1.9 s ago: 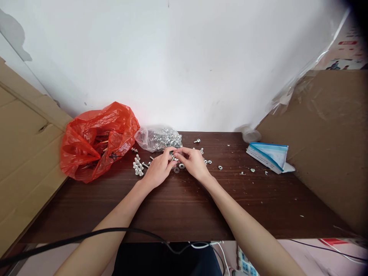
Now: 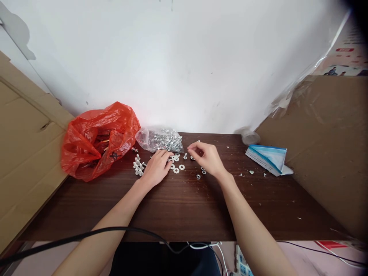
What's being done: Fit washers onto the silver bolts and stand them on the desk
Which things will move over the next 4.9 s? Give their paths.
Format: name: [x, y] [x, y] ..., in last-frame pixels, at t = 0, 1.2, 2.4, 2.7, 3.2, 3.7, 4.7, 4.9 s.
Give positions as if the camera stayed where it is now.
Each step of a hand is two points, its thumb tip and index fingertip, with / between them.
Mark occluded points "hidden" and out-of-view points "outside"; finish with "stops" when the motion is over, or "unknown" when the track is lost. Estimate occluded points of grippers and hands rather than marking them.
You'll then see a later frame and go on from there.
left hand: [171, 160]/[175, 156] [159, 161]/[161, 158] [155, 161]/[159, 159] [155, 161]/[160, 160] [163, 161]/[175, 158] [177, 168]/[187, 159] [173, 165]/[182, 156] [174, 165]/[181, 166]
right hand: [190, 150]/[187, 150] [177, 164]/[172, 166] [178, 164]/[172, 166] [178, 164]/[171, 162] [178, 164]/[175, 163] [184, 158]/[182, 159] stops

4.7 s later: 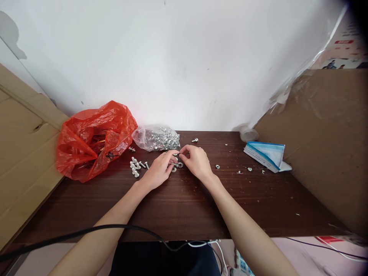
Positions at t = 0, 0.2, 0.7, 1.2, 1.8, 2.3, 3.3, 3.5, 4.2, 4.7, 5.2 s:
left hand: [170, 164]/[179, 155] [171, 164]/[178, 165] [166, 163]/[177, 154] [169, 163]/[180, 151] [169, 161]/[175, 148] [170, 161]/[173, 159] [169, 163]/[173, 161] [169, 162]/[173, 161] [170, 163]/[171, 163] stops
right hand: [182, 155]/[180, 155] [182, 156]/[180, 155] [180, 156]/[179, 157] [180, 155]/[178, 156] [178, 157]/[176, 157] [177, 160]/[175, 162] [176, 164]/[176, 166] [176, 164]/[175, 166] [176, 165]/[175, 166] [191, 144]/[194, 153] [196, 162]/[197, 160]

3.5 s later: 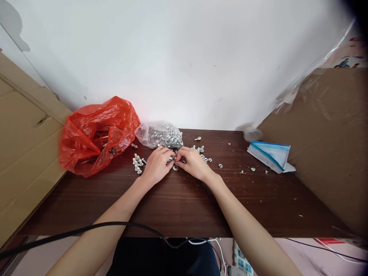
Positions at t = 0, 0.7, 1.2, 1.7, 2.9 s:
right hand: [178, 162]/[178, 163] [178, 162]/[177, 163] [195, 142]/[197, 151] [199, 160]/[200, 158] [205, 156]/[204, 157]

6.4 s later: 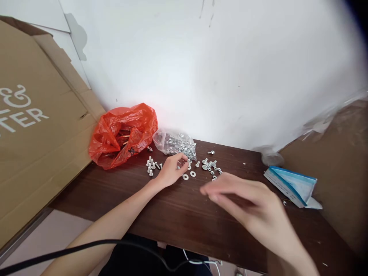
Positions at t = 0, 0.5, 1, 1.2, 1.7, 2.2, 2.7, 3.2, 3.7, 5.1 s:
left hand: [188, 163]/[188, 164] [187, 160]/[188, 159] [188, 161]/[188, 160] [188, 161]/[187, 161] [186, 160]/[185, 163] [186, 158]/[182, 166] [184, 158]/[180, 166] [183, 160]/[180, 166] [187, 163]/[183, 169] [188, 164]/[187, 165]
right hand: [206, 183]/[200, 180] [188, 157]/[182, 157] [188, 159]/[187, 160] [188, 158]/[188, 160] [188, 160]/[188, 162] [187, 163]/[188, 164] [186, 163]/[187, 162] [186, 161]/[186, 163] [189, 159]/[192, 171] [190, 157]/[191, 168]

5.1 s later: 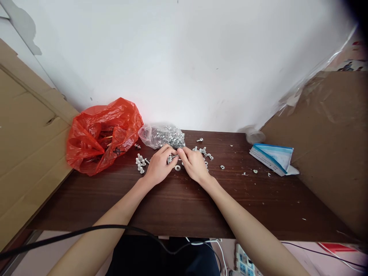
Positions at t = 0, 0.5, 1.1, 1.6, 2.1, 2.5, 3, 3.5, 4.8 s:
right hand: [178, 149]/[181, 160] [177, 151]/[181, 161] [178, 151]/[181, 163] [179, 150]/[182, 162] [177, 150]/[182, 160] [175, 154]/[177, 156] [178, 151]/[182, 164] [174, 155]/[178, 158] [174, 156]/[178, 158]

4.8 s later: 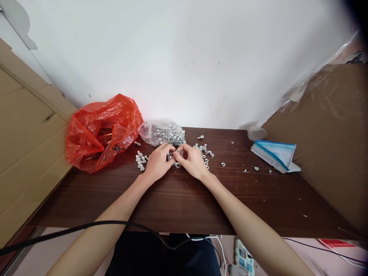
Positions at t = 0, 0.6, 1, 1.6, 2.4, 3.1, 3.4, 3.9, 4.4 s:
right hand: [174, 153]/[178, 156] [176, 149]/[178, 151] [175, 150]/[177, 151] [175, 151]/[177, 152] [175, 149]/[175, 150] [178, 148]/[178, 148] [178, 149]/[177, 148] [177, 150]/[175, 148] [176, 152]/[173, 148]

